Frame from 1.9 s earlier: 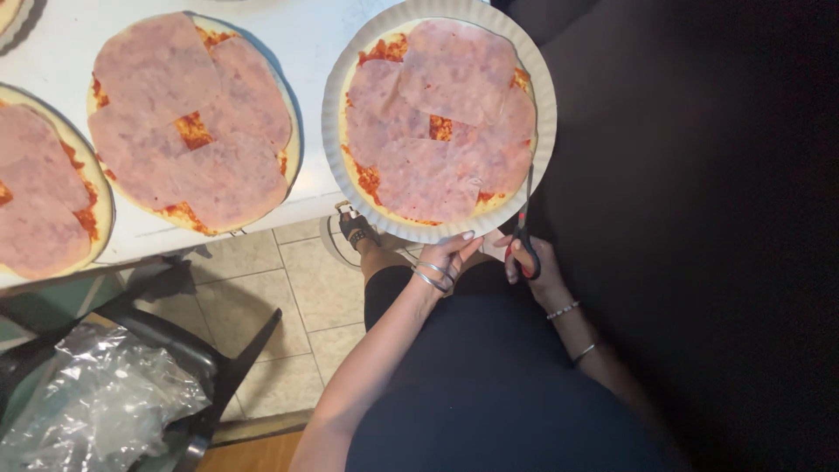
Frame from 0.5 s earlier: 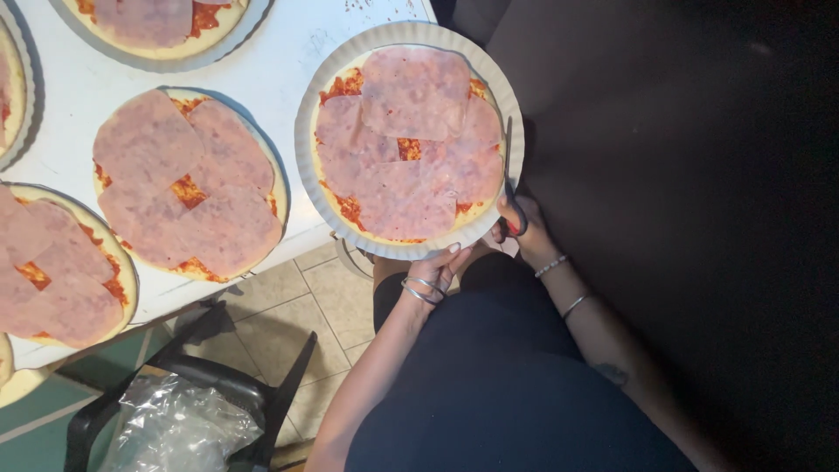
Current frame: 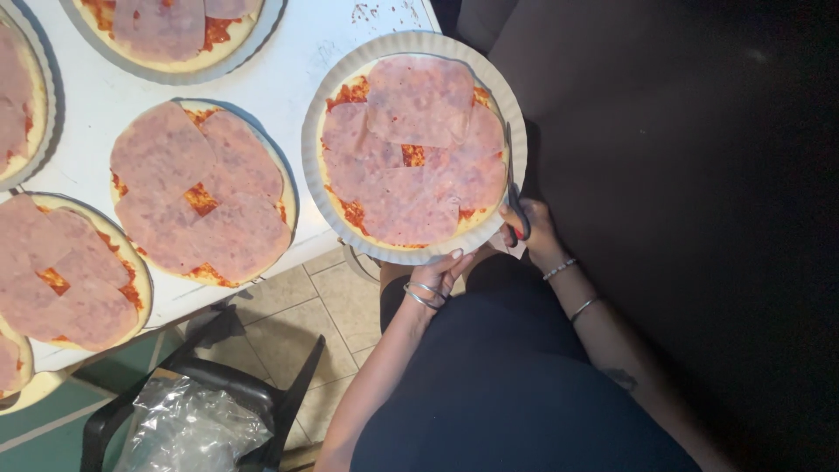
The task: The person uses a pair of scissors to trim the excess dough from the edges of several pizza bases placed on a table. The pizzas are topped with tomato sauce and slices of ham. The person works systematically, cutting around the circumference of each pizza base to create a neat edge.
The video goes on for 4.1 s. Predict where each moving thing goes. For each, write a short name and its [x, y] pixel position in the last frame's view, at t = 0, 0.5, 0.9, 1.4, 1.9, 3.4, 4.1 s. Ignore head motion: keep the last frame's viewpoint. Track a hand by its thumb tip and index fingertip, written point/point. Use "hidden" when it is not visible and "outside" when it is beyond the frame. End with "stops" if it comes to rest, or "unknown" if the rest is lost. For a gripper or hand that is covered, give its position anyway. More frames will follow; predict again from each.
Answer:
red and black scissors: [511, 194] [512, 184] [515, 175] [521, 174] [523, 184] [515, 177] [509, 165]
left hand: [463, 252]/[459, 244] [456, 255]/[453, 248] [456, 259]/[450, 246] [446, 266]/[441, 247] [440, 270]/[437, 249] [407, 266]/[404, 241] [393, 266]/[393, 242]
right hand: [495, 204]/[504, 225] [496, 201]/[510, 222] [499, 191]/[512, 215] [505, 189]/[517, 217] [507, 202]/[516, 221] [510, 204]/[518, 213] [496, 182]/[510, 205]

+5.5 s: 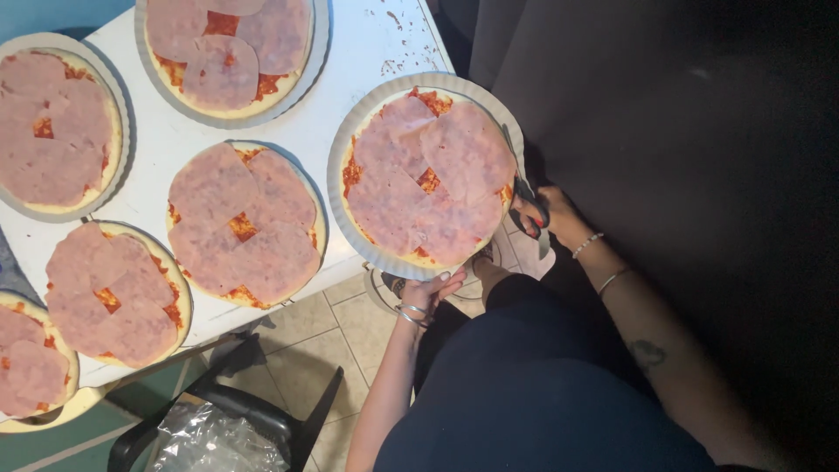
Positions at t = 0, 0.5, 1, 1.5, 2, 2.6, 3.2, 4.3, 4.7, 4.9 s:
left hand: [451, 276]/[452, 265] [436, 283]/[437, 273] [422, 289]/[426, 277] [415, 286]/[420, 275] [408, 287]/[413, 277] [377, 262]/[380, 260] [387, 265]/[390, 267] [361, 246]/[361, 239] stops
right hand: [507, 202]/[523, 218] [508, 202]/[523, 215] [516, 215]/[534, 228] [511, 207]/[525, 216] [509, 193]/[525, 203] [508, 217]/[519, 229] [505, 189]/[521, 200] [500, 191]/[510, 198] [504, 189]/[516, 203] [509, 195]/[522, 202]

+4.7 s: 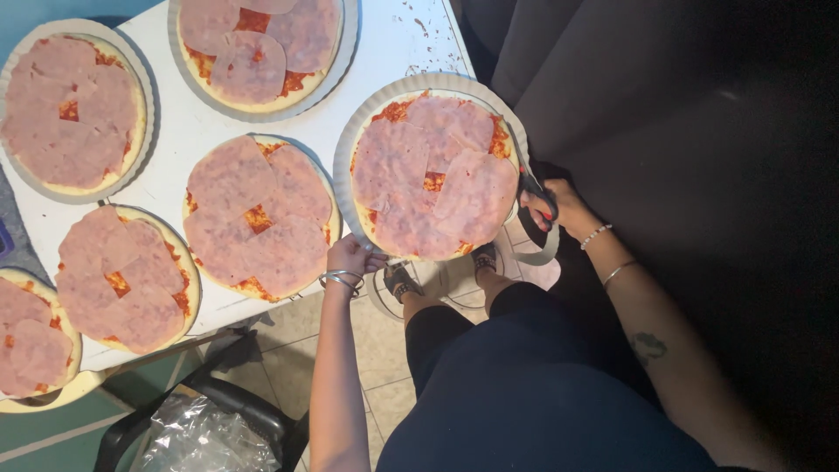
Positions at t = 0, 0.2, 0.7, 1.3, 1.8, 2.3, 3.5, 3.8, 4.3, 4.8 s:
left hand: [371, 244]/[371, 239] [371, 244]/[370, 240] [374, 246]/[374, 244] [354, 225]/[355, 225] [351, 223]/[350, 216] [352, 218]/[352, 214] [365, 202]/[352, 199] [356, 201]/[349, 203] [344, 188]/[345, 188] [341, 182]/[343, 182]
right hand: [516, 194]/[527, 208] [521, 199]/[533, 208] [514, 180]/[530, 192] [525, 211]/[538, 216] [518, 195]/[526, 202] [525, 193]/[533, 200] [525, 187]/[537, 194] [535, 199]/[546, 200] [524, 188]/[548, 201] [526, 203]/[536, 208]

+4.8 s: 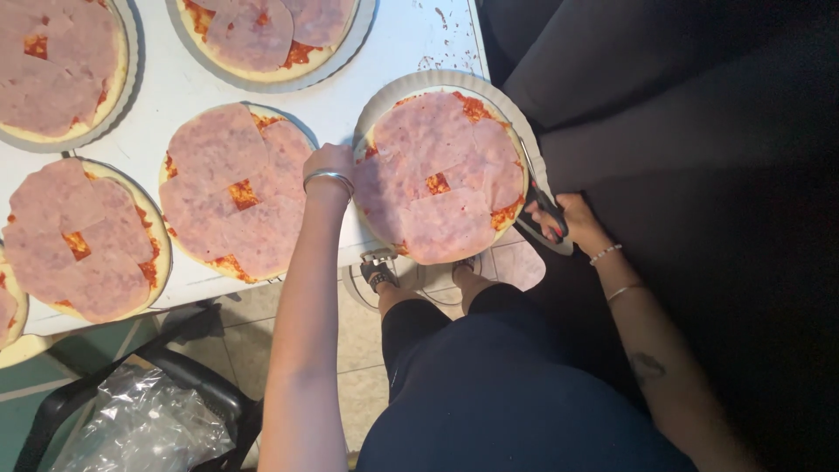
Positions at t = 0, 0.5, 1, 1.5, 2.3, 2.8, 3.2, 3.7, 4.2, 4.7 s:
ham pizza on paper plate: [440, 174] [440, 172] [437, 182] [435, 188] [435, 184] [429, 186] [418, 184] [417, 182] [409, 194] [403, 200]
red and black scissors: [536, 191] [535, 181] [530, 193] [530, 201] [528, 182] [525, 207] [532, 225] [556, 315] [513, 283] [426, 29]
left hand: [343, 167]/[344, 167] [340, 165]/[344, 166] [346, 158]/[347, 158] [349, 161]/[346, 158] [347, 162]/[347, 162] [352, 136]/[350, 133] [351, 108]/[352, 109] [349, 107]/[354, 107] [348, 142]/[356, 125] [342, 255]/[346, 242]
right hand: [529, 214]/[537, 220] [521, 200]/[540, 215] [518, 209]/[534, 227] [519, 221]/[533, 236] [516, 197]/[533, 210] [508, 223]/[518, 222] [530, 270]/[550, 224] [573, 336]/[567, 324] [561, 316]/[561, 332] [432, 64]/[440, 71]

